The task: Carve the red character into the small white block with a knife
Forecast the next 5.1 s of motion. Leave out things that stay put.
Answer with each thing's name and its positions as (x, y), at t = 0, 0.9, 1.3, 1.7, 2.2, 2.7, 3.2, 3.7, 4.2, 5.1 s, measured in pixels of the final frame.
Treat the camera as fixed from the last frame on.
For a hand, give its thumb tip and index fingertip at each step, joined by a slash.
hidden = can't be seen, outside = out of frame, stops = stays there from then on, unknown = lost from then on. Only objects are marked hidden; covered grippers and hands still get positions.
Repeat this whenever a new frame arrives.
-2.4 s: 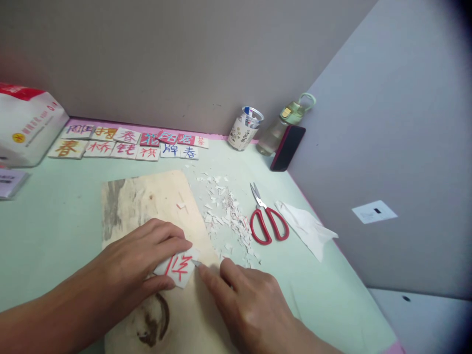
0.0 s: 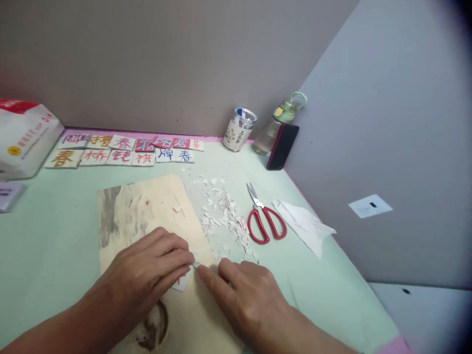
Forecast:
small white block with red character: (181, 275) (175, 267) (174, 270) stops
silver craft knife: (198, 265) (200, 266) (200, 271) (203, 267) (197, 267) (203, 267) (197, 268) (215, 268) (199, 268) (212, 269)
left hand: (183, 261)/(196, 265) (179, 270)/(178, 244) (164, 276)/(187, 251) (164, 278)/(188, 254) (165, 276)/(188, 254) (165, 277)/(188, 255) (165, 276)/(188, 255) (165, 273)/(188, 254) (165, 277)/(188, 256) (165, 279)/(187, 257)
right hand: (215, 279)/(201, 268) (218, 279)/(209, 275) (220, 276)/(206, 274) (219, 273)/(205, 270) (216, 275)/(202, 275) (216, 275)/(203, 271) (215, 278)/(200, 275) (214, 276)/(201, 268) (211, 275)/(199, 270) (216, 285)/(203, 273)

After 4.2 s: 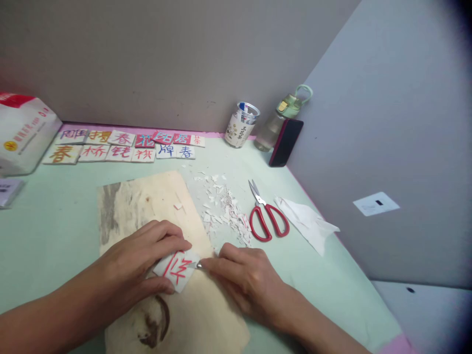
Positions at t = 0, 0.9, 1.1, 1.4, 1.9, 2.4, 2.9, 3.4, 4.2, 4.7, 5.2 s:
silver craft knife: (201, 265) (214, 267) (214, 267) (205, 269) (202, 271) (203, 271) (202, 273) (200, 273) (207, 270) stops
right hand: (213, 274)/(200, 268) (218, 283)/(205, 271) (218, 283)/(205, 272) (223, 278)/(211, 271) (221, 280)/(210, 274) (221, 280)/(210, 275) (217, 290)/(212, 290) (216, 289)/(208, 285) (228, 277)/(219, 284) (225, 276)/(210, 274) (221, 276)/(214, 284)

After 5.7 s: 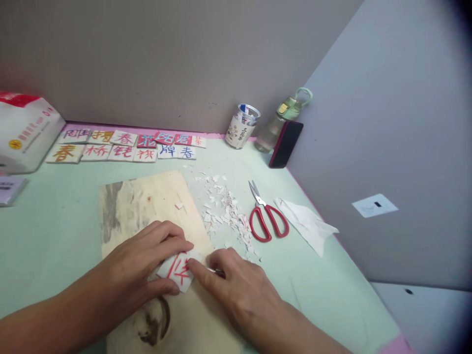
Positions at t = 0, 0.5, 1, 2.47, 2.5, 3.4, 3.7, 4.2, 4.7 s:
right hand: (208, 281)/(190, 266) (214, 282)/(189, 263) (221, 275)/(207, 273) (218, 261)/(218, 270) (218, 261)/(218, 269) (221, 266)/(215, 269) (219, 265)/(215, 269) (215, 265)/(219, 278) (220, 263)/(222, 275)

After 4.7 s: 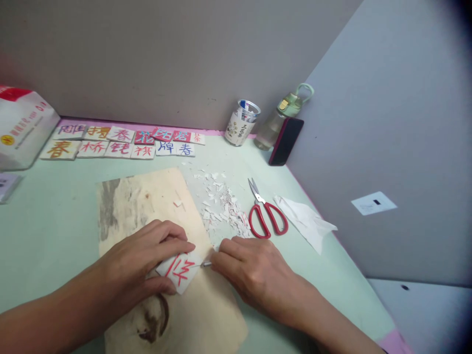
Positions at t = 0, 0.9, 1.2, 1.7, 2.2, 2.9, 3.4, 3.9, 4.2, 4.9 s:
small white block with red character: (178, 269) (180, 265) (181, 264) (181, 265) (182, 268) (179, 260) stops
left hand: (167, 272)/(193, 253) (188, 274)/(188, 243) (187, 275)/(188, 243) (188, 274)/(189, 243) (184, 271)/(192, 245) (171, 265)/(191, 229) (172, 267)/(189, 228) stops
right hand: (219, 260)/(221, 272) (220, 281)/(206, 279) (217, 280)/(205, 279) (224, 291)/(212, 291) (223, 292)/(211, 293) (223, 273)/(211, 266) (224, 276)/(210, 270) (220, 269)/(206, 263) stops

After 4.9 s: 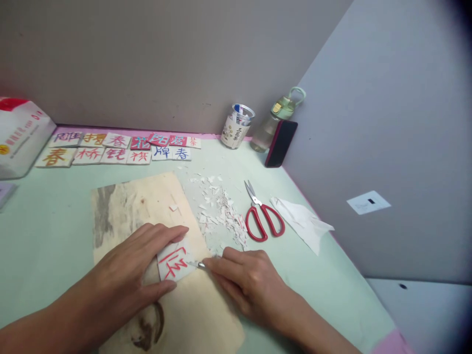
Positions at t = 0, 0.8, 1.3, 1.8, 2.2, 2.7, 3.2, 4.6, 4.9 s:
silver craft knife: (203, 265) (201, 265) (199, 263) (203, 258) (199, 258) (199, 257) (196, 255) (207, 254) (212, 254)
right hand: (215, 273)/(204, 269) (217, 273)/(204, 271) (220, 280)/(204, 273) (214, 267)/(204, 261) (210, 265)/(199, 260) (211, 264)/(202, 258) (214, 252)/(202, 252) (206, 262)/(187, 256) (211, 261)/(190, 259)

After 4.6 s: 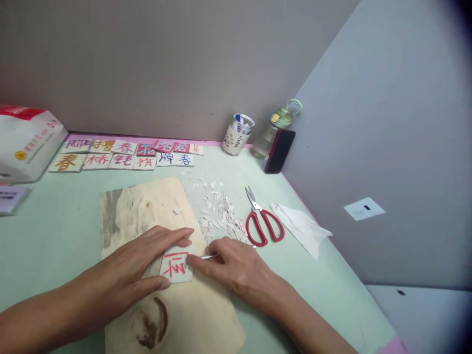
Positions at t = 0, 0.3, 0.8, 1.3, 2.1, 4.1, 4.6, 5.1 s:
silver craft knife: (209, 257) (214, 257) (214, 258) (232, 247) (239, 291) hidden (233, 290) (211, 311)
left hand: (169, 275)/(188, 235) (168, 275)/(187, 235) (166, 274)/(188, 232) (164, 277)/(185, 228) (170, 284)/(188, 237) (172, 256)/(183, 247) (168, 285)/(190, 246) (169, 286)/(190, 249)
right hand: (208, 264)/(190, 259) (213, 264)/(193, 261) (214, 265)/(195, 261) (231, 245)/(221, 231) (220, 275)/(205, 274) unknown

